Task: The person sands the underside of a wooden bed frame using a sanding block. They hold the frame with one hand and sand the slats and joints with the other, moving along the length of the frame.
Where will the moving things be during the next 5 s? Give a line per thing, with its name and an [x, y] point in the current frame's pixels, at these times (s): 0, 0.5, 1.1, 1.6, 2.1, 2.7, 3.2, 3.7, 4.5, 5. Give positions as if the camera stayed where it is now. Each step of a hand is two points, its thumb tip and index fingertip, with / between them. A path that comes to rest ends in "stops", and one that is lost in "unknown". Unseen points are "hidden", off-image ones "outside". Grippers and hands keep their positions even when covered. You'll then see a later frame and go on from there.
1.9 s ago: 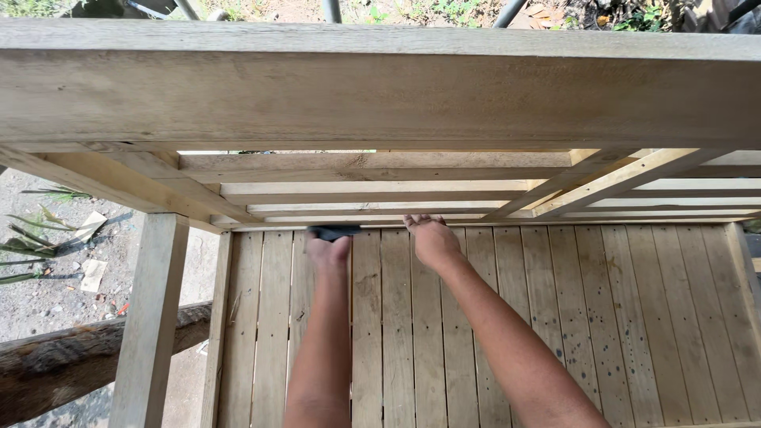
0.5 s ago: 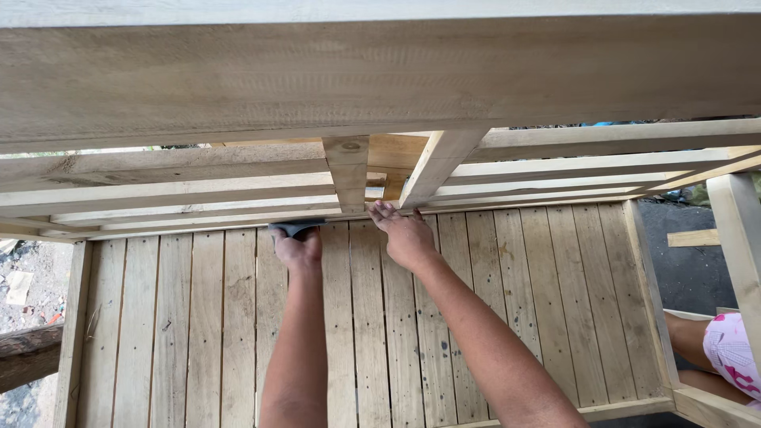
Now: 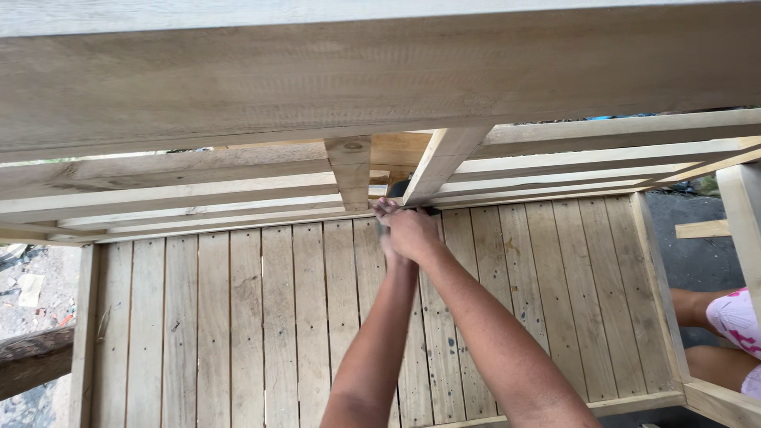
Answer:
dark folded sandpaper: [400, 194] [386, 218] [339, 218] [321, 221] [287, 223] [192, 227] [141, 230] [133, 222] [151, 232] [138, 242]
left hand: [370, 206]/[384, 189] [366, 199]/[370, 186] [309, 215]/[322, 198] [296, 214]/[313, 195] [254, 218]/[266, 201] [164, 222]/[173, 204] [135, 220]/[151, 204] [161, 234]/[131, 213] [173, 234]/[132, 207] [180, 237]/[145, 209]
right hand: [402, 232]/[373, 210] [405, 223]/[390, 212] [412, 216]/[395, 202] [348, 233]/[340, 199] [352, 221]/[352, 191] [361, 220]/[359, 187] [309, 236]/[311, 195] [314, 229]/[312, 193] stops

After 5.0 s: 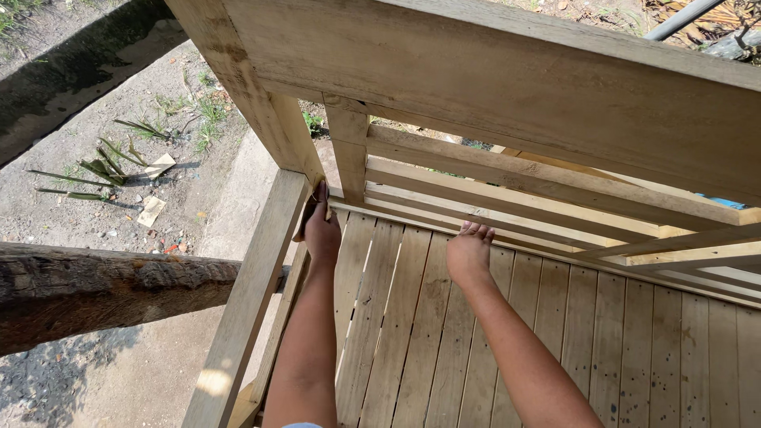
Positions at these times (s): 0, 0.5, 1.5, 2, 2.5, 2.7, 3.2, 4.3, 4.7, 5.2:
dark folded sandpaper: [312, 209] [311, 198] [345, 187] [343, 177] [325, 134] [325, 150] [339, 162] [326, 155] [330, 170] [331, 175]
left hand: [343, 216]/[330, 183] [333, 188]/[330, 186] [352, 186]/[342, 171] [344, 166]/[340, 140] [329, 136]/[330, 115] [327, 137]/[324, 111] [338, 141]/[341, 124] [327, 137]/[344, 150] [331, 150]/[347, 155] [334, 160]/[344, 157]
right hand: [462, 250]/[471, 219] [462, 252]/[471, 220] [463, 247]/[471, 214] [447, 239]/[450, 213] [401, 180]/[411, 119] [401, 183]/[399, 122] [405, 184]/[392, 120] [406, 181]/[394, 127] stops

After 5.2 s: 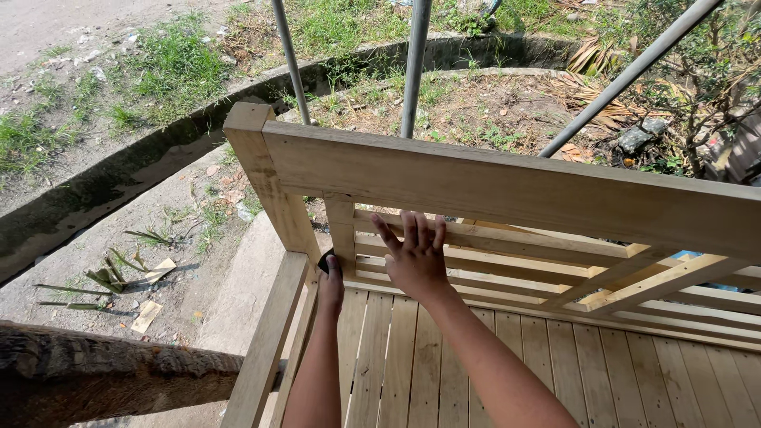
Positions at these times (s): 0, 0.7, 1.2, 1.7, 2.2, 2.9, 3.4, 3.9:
dark folded sandpaper: [326, 260] [319, 239] [310, 214] [317, 222] [318, 234] [319, 221] [322, 239] [324, 244]
left hand: [328, 247]/[337, 245] [316, 238]/[330, 247] [304, 216]/[321, 230] [309, 216]/[328, 211] [310, 222]/[332, 223] [307, 219]/[324, 229] [314, 232]/[328, 229] [325, 243]/[327, 228]

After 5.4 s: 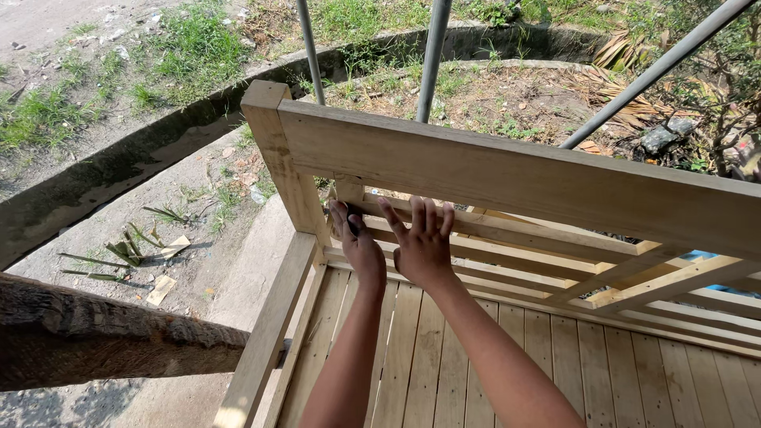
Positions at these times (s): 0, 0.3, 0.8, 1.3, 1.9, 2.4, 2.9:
dark folded sandpaper: [353, 218] [347, 221] [347, 199] [347, 224] [355, 206] [357, 233] [348, 237]
left hand: [354, 214]/[337, 196] [344, 210]/[333, 191] [340, 208]/[330, 188] [341, 211]/[333, 193] [352, 211]/[345, 195] [353, 242]/[350, 230] [344, 233]/[359, 236]

